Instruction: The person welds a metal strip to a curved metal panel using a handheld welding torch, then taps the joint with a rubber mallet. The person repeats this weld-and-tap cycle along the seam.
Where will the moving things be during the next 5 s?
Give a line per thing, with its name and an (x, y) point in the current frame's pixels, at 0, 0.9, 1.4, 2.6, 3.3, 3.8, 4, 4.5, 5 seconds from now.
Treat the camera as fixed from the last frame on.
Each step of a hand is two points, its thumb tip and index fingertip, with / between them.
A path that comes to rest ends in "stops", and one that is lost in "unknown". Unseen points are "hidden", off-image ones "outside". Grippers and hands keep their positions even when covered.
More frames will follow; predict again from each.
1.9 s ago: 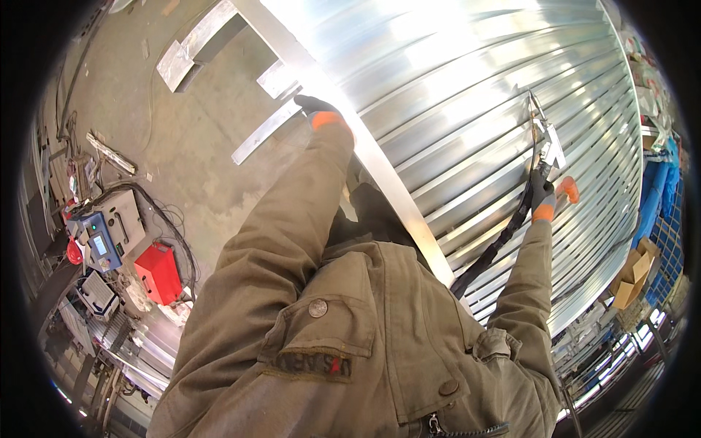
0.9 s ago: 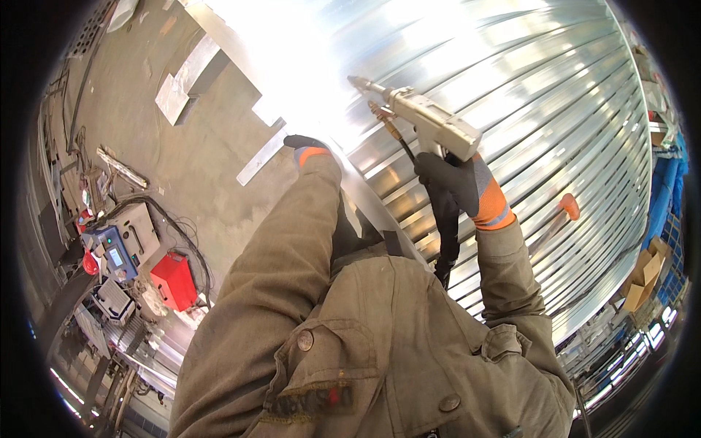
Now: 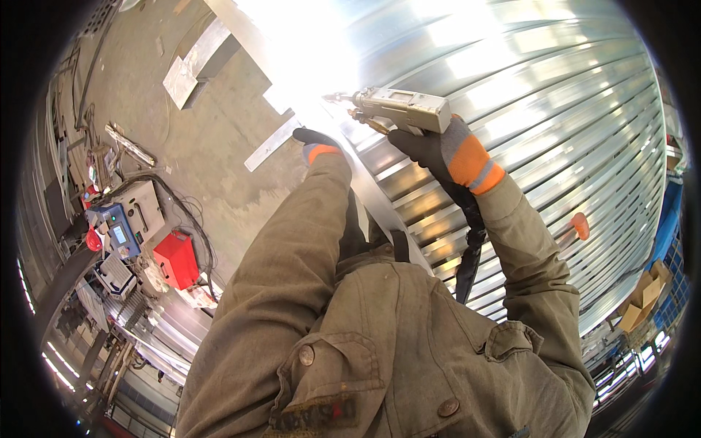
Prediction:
silver handheld welding torch: (403, 109) (395, 109) (394, 109) (397, 112) (397, 113) (396, 108) (393, 103) (393, 98) (431, 146)
right hand: (392, 135)/(398, 124) (383, 134)/(391, 123) (382, 134)/(388, 123) (384, 141)/(390, 133) (385, 140)/(392, 128) (381, 136)/(382, 121) (380, 131)/(382, 120) (384, 130)/(394, 118) (420, 167)/(416, 145)

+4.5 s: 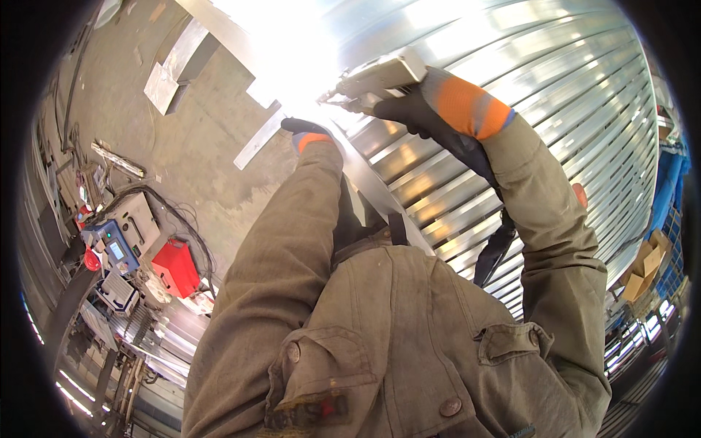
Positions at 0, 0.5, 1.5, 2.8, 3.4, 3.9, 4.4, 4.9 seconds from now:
silver handheld welding torch: (380, 79) (424, 125) (410, 128) (412, 131) (413, 132) (408, 121) (468, 159) (502, 253)
left hand: (291, 123)/(312, 126) (286, 122)/(306, 126) (285, 123)/(303, 125) (285, 121)/(302, 124) (287, 121)/(303, 124) (289, 121)/(305, 123) (322, 133)/(313, 124) (268, 94)/(268, 93)
right hand: (374, 111)/(383, 100) (414, 146)/(408, 125) (400, 154)/(391, 129) (407, 157)/(403, 133) (407, 158)/(402, 135) (402, 152)/(410, 142) (459, 177)/(453, 158) (487, 268)/(491, 247)

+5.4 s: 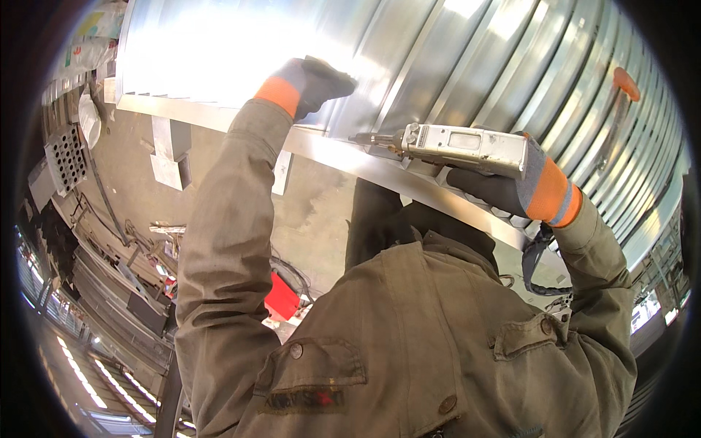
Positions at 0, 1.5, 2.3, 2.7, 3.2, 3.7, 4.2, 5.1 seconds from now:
silver handheld welding torch: (462, 148) (435, 137) (437, 137) (438, 137) (436, 136) (455, 131) (484, 143) (474, 151)
left hand: (351, 84)/(330, 93) (360, 88)/(344, 87) (340, 90)/(329, 98) (339, 86)/(330, 97) (385, 87)/(383, 78) (408, 99)/(389, 90) (408, 97)/(387, 92) (399, 96)/(385, 90)
right hand: (460, 180)/(446, 151) (446, 168)/(427, 145) (447, 169)/(421, 145) (440, 166)/(424, 146) (444, 167)/(425, 145) (461, 165)/(445, 140) (483, 175)/(468, 151) (477, 184)/(456, 159)

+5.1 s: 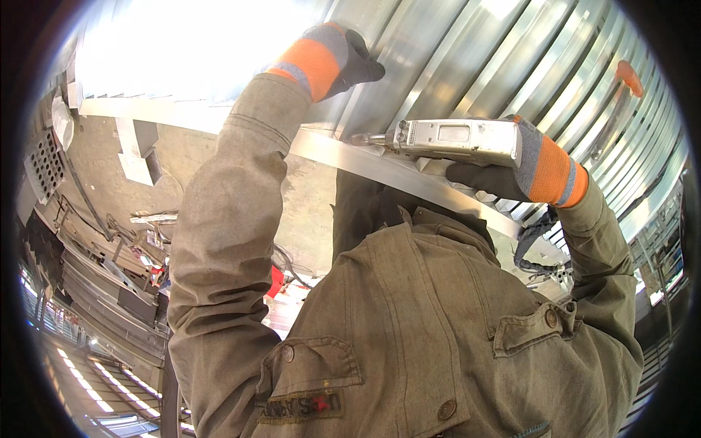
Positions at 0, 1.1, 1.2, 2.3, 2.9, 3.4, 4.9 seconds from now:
silver handheld welding torch: (457, 140) (461, 140) (462, 141) (454, 139) (500, 155) (504, 162) (585, 119)
left hand: (373, 73)/(357, 66) (377, 74)/(355, 69) (378, 74)/(355, 68) (440, 85)/(394, 85) (424, 82)/(394, 79) (423, 83)/(399, 77) (378, 78)/(384, 71)
right hand: (459, 178)/(436, 148) (461, 171)/(441, 146) (465, 172)/(445, 149) (459, 174)/(436, 151) (495, 189)/(479, 160) (502, 195)/(489, 168) (575, 135)/(563, 126)

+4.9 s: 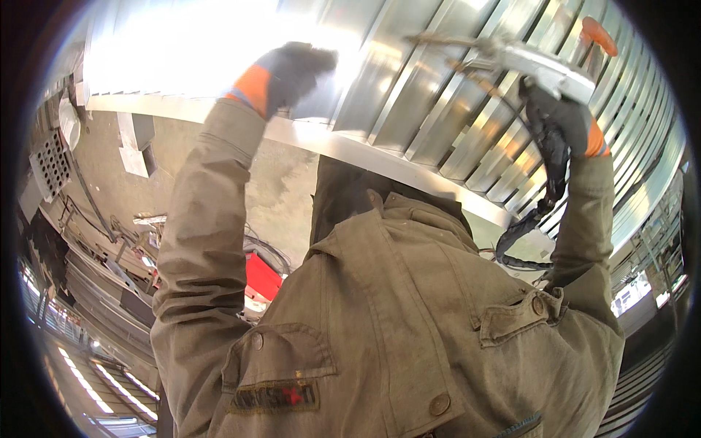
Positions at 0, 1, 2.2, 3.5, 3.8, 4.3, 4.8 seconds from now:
silver handheld welding torch: (542, 71) (395, 101) (399, 101) (400, 103) (401, 104) (404, 107) (398, 104)
left hand: (319, 59)/(329, 54) (212, 118)/(237, 115) (218, 119)/(233, 120) (265, 130)/(252, 126) (263, 130)/(252, 125) (264, 128)/(251, 126) (261, 119)/(248, 120)
right hand: (532, 88)/(521, 84) (393, 135)/(379, 107) (399, 133)/(384, 106) (397, 134)/(387, 110) stops

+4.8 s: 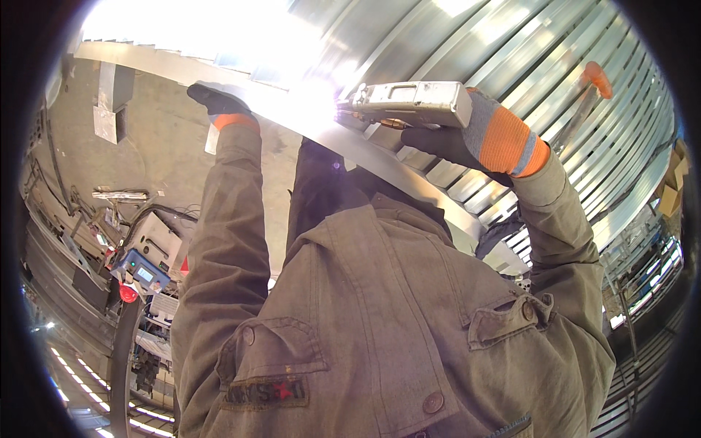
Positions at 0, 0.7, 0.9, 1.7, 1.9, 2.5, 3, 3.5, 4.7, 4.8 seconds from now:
silver handheld welding torch: (411, 103) (423, 97) (432, 100) (412, 98) (412, 98) (409, 100) (409, 100) (412, 101) (426, 101) (425, 101)
left hand: (245, 97)/(230, 97) (220, 81)/(221, 78) (213, 82)/(218, 76) (214, 85)/(222, 82) (213, 86)/(221, 82) (212, 85)/(222, 81) (201, 89)/(212, 79) (200, 89)/(213, 79) (196, 85)/(211, 75) (195, 85)/(210, 74)
right hand: (405, 133)/(396, 112) (414, 130)/(401, 100) (418, 130)/(405, 101) (406, 129)/(393, 101) (407, 130)/(394, 101) (405, 131)/(392, 102) (402, 133)/(390, 102) (406, 133)/(394, 105) (424, 134)/(410, 108) (425, 136)/(412, 109)

